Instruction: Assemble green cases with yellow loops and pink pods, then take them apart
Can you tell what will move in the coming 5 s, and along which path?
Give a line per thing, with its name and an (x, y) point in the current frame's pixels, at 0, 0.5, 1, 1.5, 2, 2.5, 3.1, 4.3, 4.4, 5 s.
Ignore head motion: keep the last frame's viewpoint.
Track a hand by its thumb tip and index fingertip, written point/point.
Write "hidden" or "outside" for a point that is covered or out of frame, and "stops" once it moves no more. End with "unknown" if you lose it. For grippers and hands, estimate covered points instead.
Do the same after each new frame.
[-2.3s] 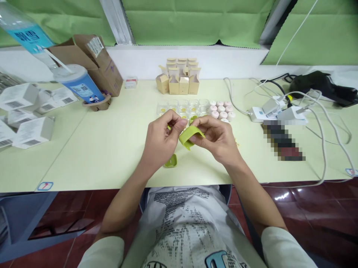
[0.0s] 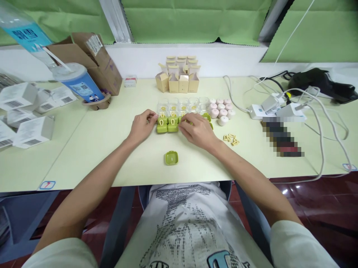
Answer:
green plastic case: (171, 158) (171, 158) (184, 150) (187, 148) (185, 127) (188, 129) (188, 130) (195, 129) stops
small yellow loop: hidden hidden (226, 138) (194, 146) (189, 130) hidden hidden (195, 129) stops
left hand: (157, 116)/(156, 118) (169, 136)/(168, 132) (185, 155)/(188, 147) (188, 153)/(191, 141) (186, 132)/(194, 112) (187, 134)/(200, 114) (190, 135)/(196, 115) (199, 133)/(201, 117) (199, 133)/(201, 117) (201, 135)/(204, 117)
right hand: (180, 127)/(179, 131) (188, 154)/(185, 146) (229, 140)/(229, 139) (198, 147)/(197, 149) (195, 130)/(192, 139) (195, 133)/(187, 137) (195, 133)/(187, 139) (196, 134)/(196, 123) stops

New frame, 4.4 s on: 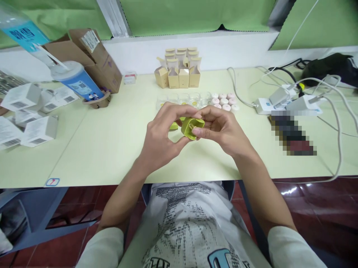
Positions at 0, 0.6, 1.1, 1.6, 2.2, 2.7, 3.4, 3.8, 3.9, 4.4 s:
green plastic case: (192, 127) (193, 129) (196, 121) (191, 117) stops
left hand: (196, 131)/(197, 114) (198, 133)/(200, 114) (197, 134)/(197, 105) (185, 119)/(192, 110) (189, 118)/(193, 110) (188, 118)/(196, 109) (190, 118)/(195, 107) (190, 118)/(195, 107) (189, 118)/(194, 107) (189, 118)/(194, 111)
right hand: (191, 133)/(194, 122) (192, 132)/(195, 122) (192, 119)/(197, 115) (193, 120)/(193, 113) (196, 122)/(196, 115) (196, 121)/(193, 111) (199, 122)/(191, 106) (196, 123)/(189, 105) (197, 122)/(189, 105) (196, 122)/(188, 109)

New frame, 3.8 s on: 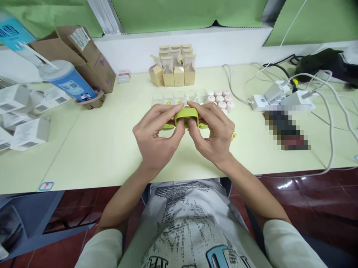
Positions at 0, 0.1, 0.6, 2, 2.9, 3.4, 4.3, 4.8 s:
green plastic case: (187, 116) (188, 115) (188, 117) (196, 125) (189, 118) (181, 94) (178, 123) (179, 122)
small yellow loop: hidden hidden hidden (188, 119) (178, 114) stops
left hand: (184, 116)/(189, 104) (184, 116)/(189, 104) (184, 116)/(188, 109) (192, 120)/(191, 113) (180, 112)/(180, 116) (141, 104)/(143, 106) (158, 124)/(153, 118) (157, 124)/(153, 117)
right hand: (191, 121)/(183, 103) (192, 120)/(183, 103) (191, 120)/(183, 107) (191, 122)/(189, 117) (193, 116)/(182, 101) (189, 98)/(185, 88) (181, 125)/(178, 123) (182, 120)/(179, 115)

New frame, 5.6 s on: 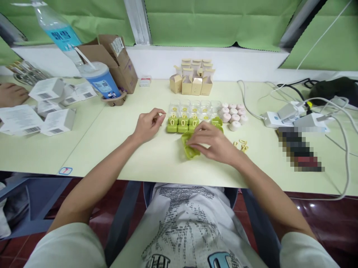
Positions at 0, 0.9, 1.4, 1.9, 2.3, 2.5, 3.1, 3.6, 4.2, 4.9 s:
green plastic case: (187, 140) (179, 149) (190, 137) (195, 136) (195, 137) (194, 138) (201, 134) (209, 135) (218, 137) (203, 133)
green plastic case: (192, 151) (189, 158) stops
small yellow loop: hidden hidden (224, 136) (196, 137) hidden hidden hidden hidden (212, 130) hidden
left hand: (164, 116)/(164, 115) (174, 155)/(180, 143) (187, 144)/(195, 130) (198, 145)/(200, 127) (201, 145)/(200, 127) (202, 145)/(197, 129) (204, 141)/(198, 119) (212, 145)/(209, 121) (216, 125)/(201, 134) (194, 122)/(191, 128)
right hand: (191, 142)/(187, 144) (238, 143)/(228, 144) (222, 137)/(221, 140) (197, 140)/(191, 143) (198, 136)/(195, 145) (198, 137)/(194, 146) (198, 135)/(200, 126) (199, 136)/(204, 129) (205, 136)/(210, 130) (204, 141)/(205, 126)

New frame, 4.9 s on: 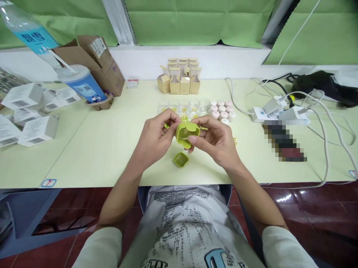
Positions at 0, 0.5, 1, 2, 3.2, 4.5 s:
green plastic case: (188, 134) (190, 135) (190, 128) (194, 121) stops
green plastic case: (180, 160) (180, 160) (180, 160) (180, 160) (182, 158) (178, 142)
left hand: (180, 123)/(178, 129) (181, 124)/(181, 129) (183, 118)/(180, 123) (159, 115)/(159, 116) (187, 169)/(188, 156) (181, 149)/(181, 127)
right hand: (187, 143)/(190, 127) (184, 136)/(192, 128) (195, 132)/(192, 122) (196, 123)/(193, 121) (234, 137)/(235, 138) (184, 143)/(184, 150)

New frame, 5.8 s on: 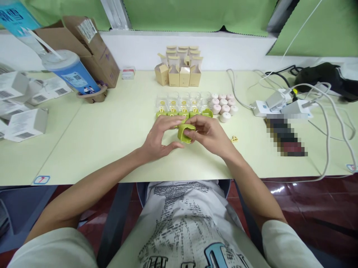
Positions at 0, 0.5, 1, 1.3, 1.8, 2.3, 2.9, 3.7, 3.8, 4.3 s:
green plastic case: (186, 133) (185, 137) (184, 137) (177, 134) (206, 121) (194, 124) stops
green plastic case: (207, 113) (207, 113) (207, 113) (207, 113) (207, 113) (207, 113) (207, 113) (207, 113) (207, 113) (210, 125)
green plastic case: (208, 123) (208, 123) (208, 123) (208, 123) (208, 123) (208, 123) (208, 123) (208, 123) (208, 123) (207, 134)
small yellow loop: hidden (177, 131) (177, 129) (183, 125) (190, 121) (195, 117) stops
left hand: (183, 145)/(183, 122) (180, 132)/(179, 137) (179, 129)/(177, 137) (175, 126)/(174, 132) (158, 112)/(156, 107) (156, 116)/(160, 110) (155, 117)/(159, 111) (158, 114)/(157, 108) (159, 113)/(157, 108) (155, 114)/(156, 109)
right hand: (179, 133)/(184, 128) (178, 137)/(183, 131) (176, 141)/(182, 132) (181, 138)/(176, 127) (204, 120)/(202, 117) (198, 126)/(197, 125) (203, 124)/(197, 125) (214, 115)/(207, 114) (217, 117)/(207, 112) (213, 127)/(204, 124)

